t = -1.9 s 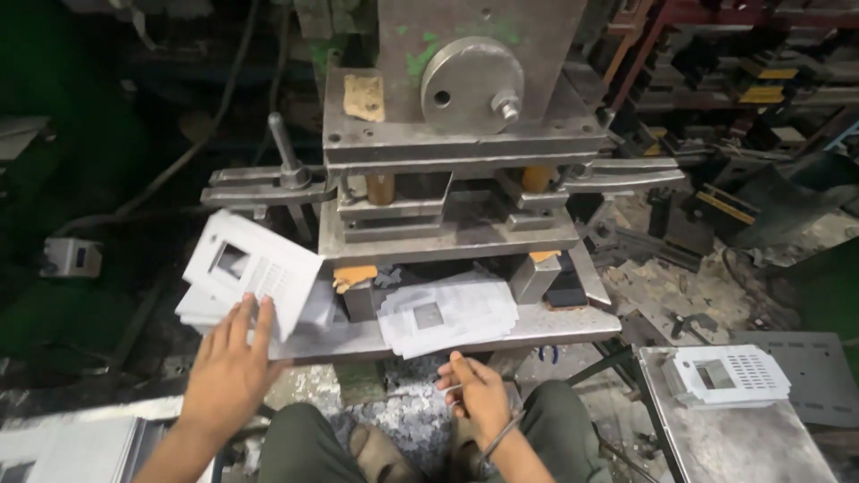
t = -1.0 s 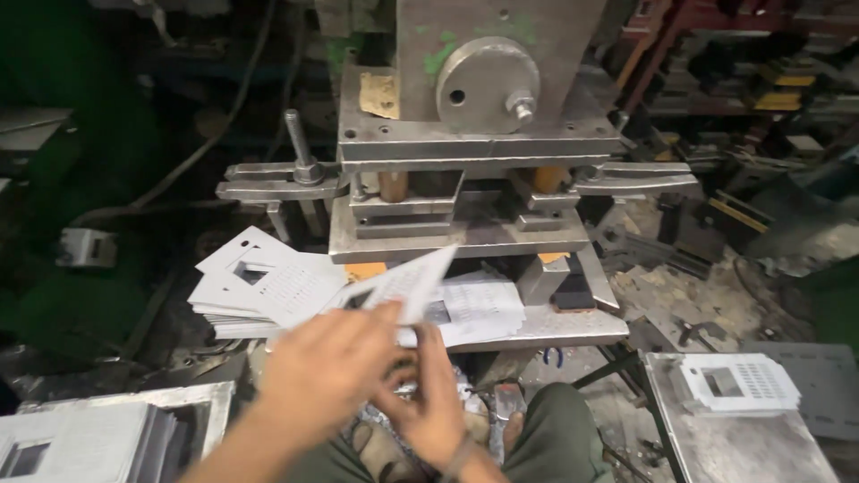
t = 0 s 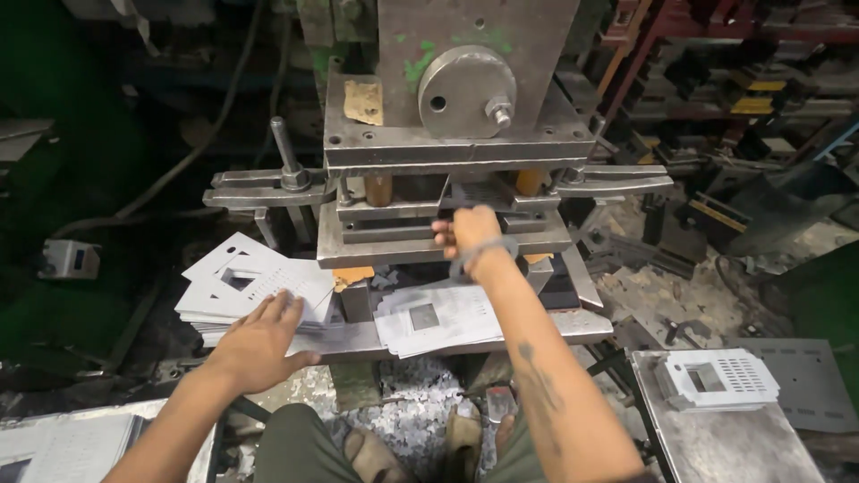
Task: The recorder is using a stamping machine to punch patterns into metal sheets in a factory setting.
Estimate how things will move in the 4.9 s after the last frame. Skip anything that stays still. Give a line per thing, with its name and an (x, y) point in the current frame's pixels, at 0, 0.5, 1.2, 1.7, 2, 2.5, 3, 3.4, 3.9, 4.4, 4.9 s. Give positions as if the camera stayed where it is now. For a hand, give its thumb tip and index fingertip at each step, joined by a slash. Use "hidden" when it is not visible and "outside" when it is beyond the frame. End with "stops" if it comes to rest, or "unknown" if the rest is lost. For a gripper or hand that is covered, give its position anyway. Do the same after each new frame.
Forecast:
slotted metal sheet: (467, 196) (456, 194) (455, 202) (455, 195) (451, 193) (451, 299) (437, 316) stops
slotted metal sheet: (262, 283) (262, 283) (262, 283) (193, 236) (236, 296) (176, 289) (218, 297) (169, 239) (240, 292) (301, 333) (437, 258)
left hand: (315, 349)/(297, 294) (308, 374)/(293, 301) (287, 354)/(290, 304) (184, 278)/(188, 270) (292, 367)/(293, 306) (180, 304)/(186, 291) (249, 359)/(254, 313) (154, 267)/(151, 255) (269, 350)/(265, 301) (289, 377)/(310, 340) (327, 344)/(311, 298)
right hand: (458, 214)/(449, 215) (464, 212)/(458, 209) (458, 218)/(450, 216) (458, 207)/(449, 213) (463, 207)/(458, 207) (486, 324)/(478, 331) (475, 359)/(460, 376) (461, 383)/(449, 398) (467, 398)/(455, 414) (424, 386)/(403, 392) (503, 278)/(496, 276)

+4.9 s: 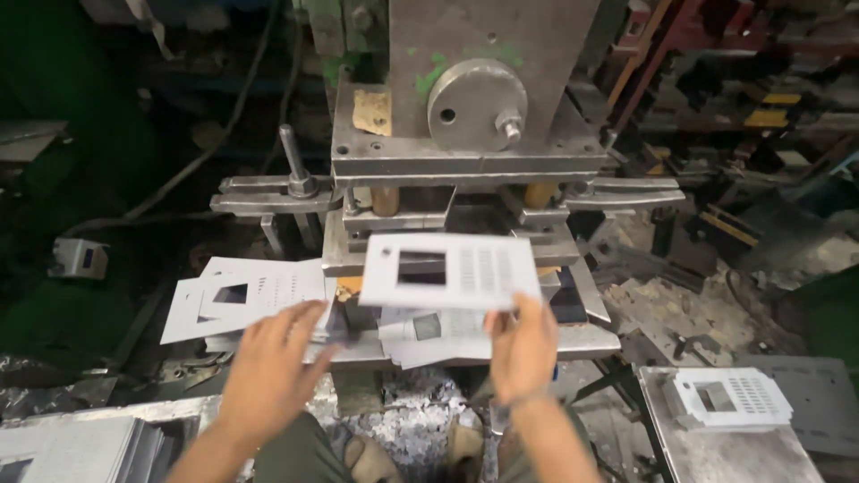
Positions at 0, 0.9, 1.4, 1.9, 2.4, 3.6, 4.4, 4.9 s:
slotted metal sheet: (450, 271) (469, 210) (470, 213) (467, 216) (469, 210) (444, 330) stops
slotted metal sheet: (258, 293) (258, 293) (258, 293) (258, 293) (260, 289) (448, 258) (467, 217) (470, 210)
left hand: (337, 354)/(324, 307) (306, 371)/(280, 297) (301, 361)/(282, 296) (299, 356)/(280, 297) (274, 346)/(275, 298) (296, 354)/(281, 286) (294, 363)/(280, 289) (296, 361)/(280, 289)
right hand: (515, 294)/(508, 291) (482, 227)/(473, 226) (475, 231)/(466, 231) (474, 230)/(464, 228) (476, 231)/(469, 233) (503, 267)/(491, 269) (458, 236)/(446, 241) (477, 231)/(470, 227)

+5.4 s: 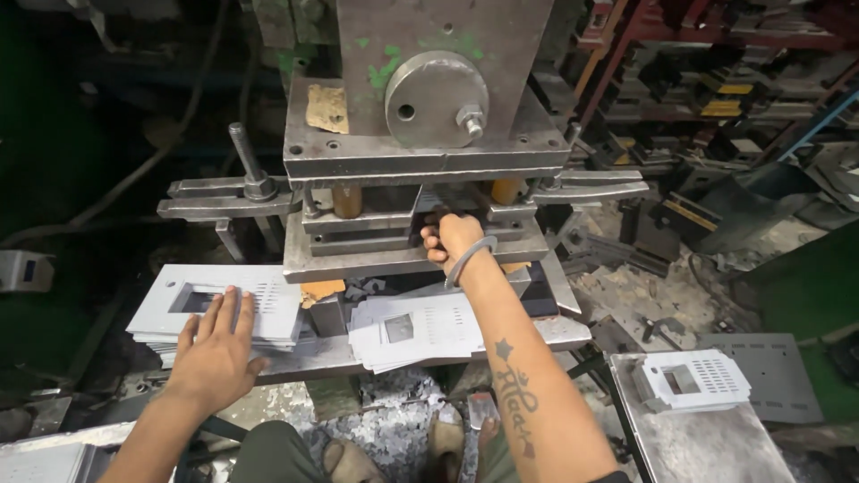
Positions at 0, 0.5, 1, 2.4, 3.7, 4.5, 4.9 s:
slotted metal sheet: (436, 204) (436, 216) (422, 268) (418, 328) (418, 328) hidden hidden
slotted metal sheet: (215, 302) (215, 302) (205, 324) (427, 224) (439, 214) (427, 312) (424, 333)
left hand: (262, 363)/(243, 295) (259, 355)/(243, 294) (208, 360)/(237, 322) (287, 359)/(253, 297) (283, 354)/(255, 298) (236, 344)/(230, 288) (180, 338)/(193, 308)
right hand: (442, 225)/(434, 223) (447, 227)/(438, 222) (462, 293)/(450, 306) (448, 255)/(435, 256) (448, 229)/(439, 223) (458, 336)/(452, 346) (444, 367)/(434, 383)

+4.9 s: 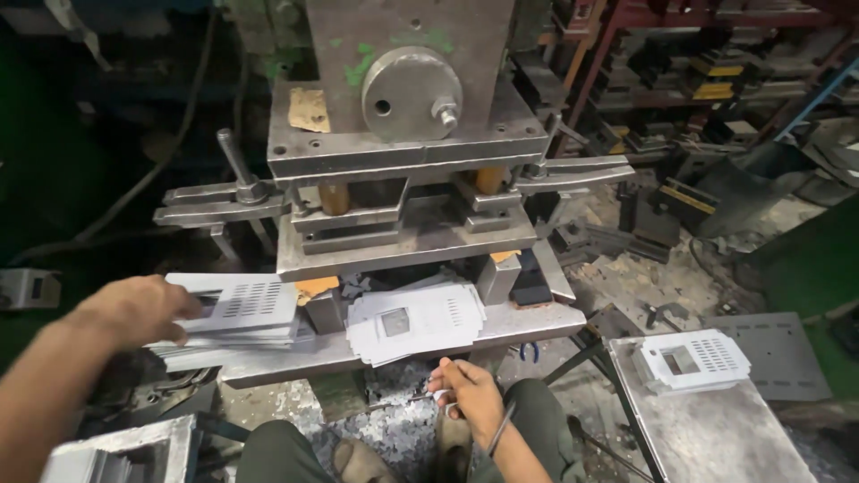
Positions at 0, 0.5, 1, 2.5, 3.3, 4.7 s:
slotted metal sheet: (219, 303) (250, 391) (414, 277) (433, 202) (426, 295) (420, 323)
slotted metal sheet: hidden (216, 302) (216, 302) (216, 302) (225, 298) (435, 203)
left hand: (183, 340)/(195, 312) (253, 463)/(240, 414) (334, 365)/(311, 274) (248, 370)/(228, 293) (199, 332)/(227, 292) (251, 380)/(222, 296)
right hand: (445, 361)/(436, 377) (358, 393)/(349, 407) (442, 293)/(431, 290) (435, 223)/(427, 216) (460, 318)/(453, 329) (438, 227)/(428, 238)

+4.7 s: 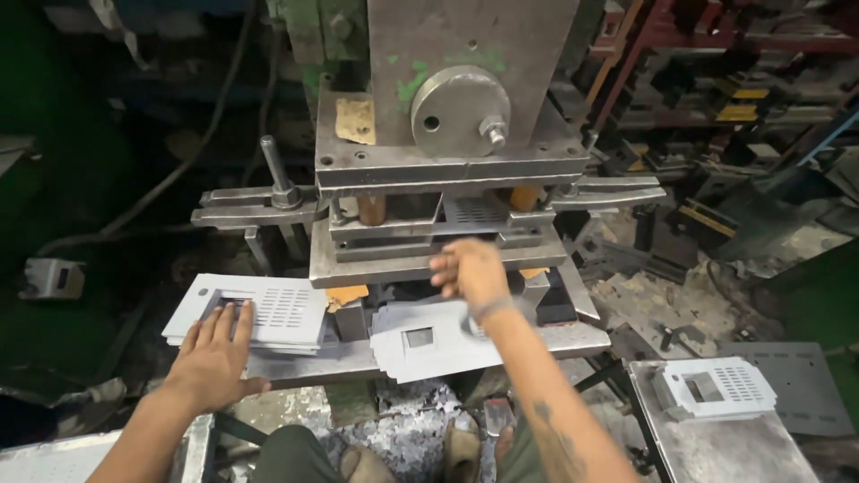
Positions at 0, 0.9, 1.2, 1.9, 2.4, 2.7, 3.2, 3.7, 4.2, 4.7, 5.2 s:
slotted metal sheet: (459, 217) (460, 208) (455, 217) (437, 316) (426, 354) (426, 354) (426, 354) (426, 354) (426, 354) (426, 354) hidden
slotted metal sheet: (247, 309) (247, 309) (247, 309) (248, 300) (313, 353) (424, 300) (461, 208) (455, 204) (455, 204) (454, 212) (449, 304)
left hand: (268, 387)/(244, 301) (257, 382)/(241, 304) (245, 381)/(240, 305) (200, 317)/(239, 281) (276, 418)/(293, 374) (322, 366)/(318, 283) (277, 371)/(269, 301) (286, 383)/(268, 305) (276, 372)/(269, 306) (238, 360)/(269, 303) (225, 335)/(248, 298)
right hand: (461, 241)/(451, 252) (462, 235)/(454, 229) (462, 236)/(455, 230) (478, 338)/(467, 348) (390, 427)/(375, 404) (453, 319)/(439, 319) (454, 235)/(446, 238) (464, 227)/(455, 224) (460, 228)/(453, 226) (465, 227)/(455, 220) (486, 335)/(474, 346)

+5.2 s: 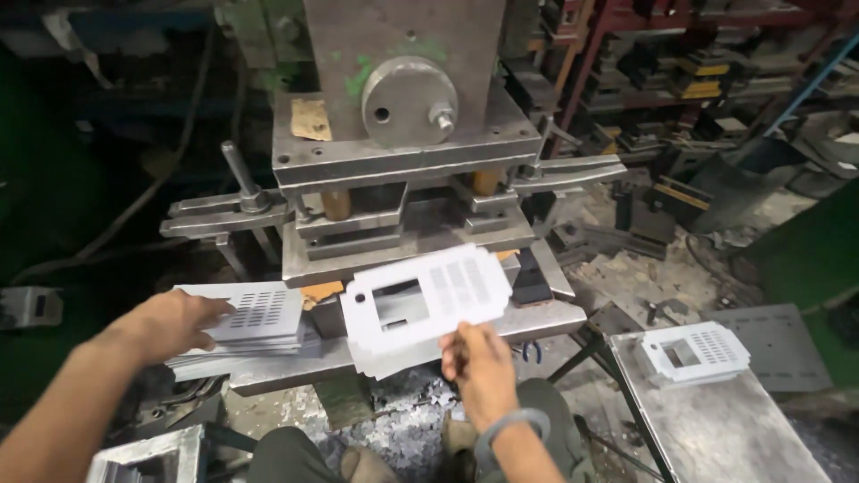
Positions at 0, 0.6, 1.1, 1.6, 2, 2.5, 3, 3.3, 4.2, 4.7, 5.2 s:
slotted metal sheet: (425, 295) (416, 326) (416, 326) (416, 326) (416, 326) (416, 326) (416, 326) hidden hidden hidden hidden
slotted metal sheet: (235, 310) (328, 386) (425, 246) (429, 203) (425, 198) (424, 201) (418, 205) (423, 287) (411, 328) stops
slotted metal sheet: hidden (224, 316) (224, 316) (224, 316) (224, 316) (224, 316) (224, 316) (231, 316) (387, 349) (428, 202) (422, 198)
left hand: (209, 346)/(230, 308) (305, 452)/(319, 393) (279, 346)/(250, 301) (283, 388)/(248, 309) (284, 387)/(247, 310) (284, 388)/(248, 309) (246, 377)/(242, 306) (215, 347)/(244, 305) (311, 401)/(304, 352) (264, 371)/(248, 303) (266, 372)/(248, 303)
right hand: (465, 323)/(454, 335) (369, 436)/(360, 398) (449, 249)/(444, 249) (424, 222)/(412, 225) (435, 219)/(425, 218) (427, 224)/(420, 222) (426, 220)/(416, 217) (459, 311)/(451, 323) (412, 362)/(401, 360) (441, 254)/(430, 261) (431, 222)/(421, 229)

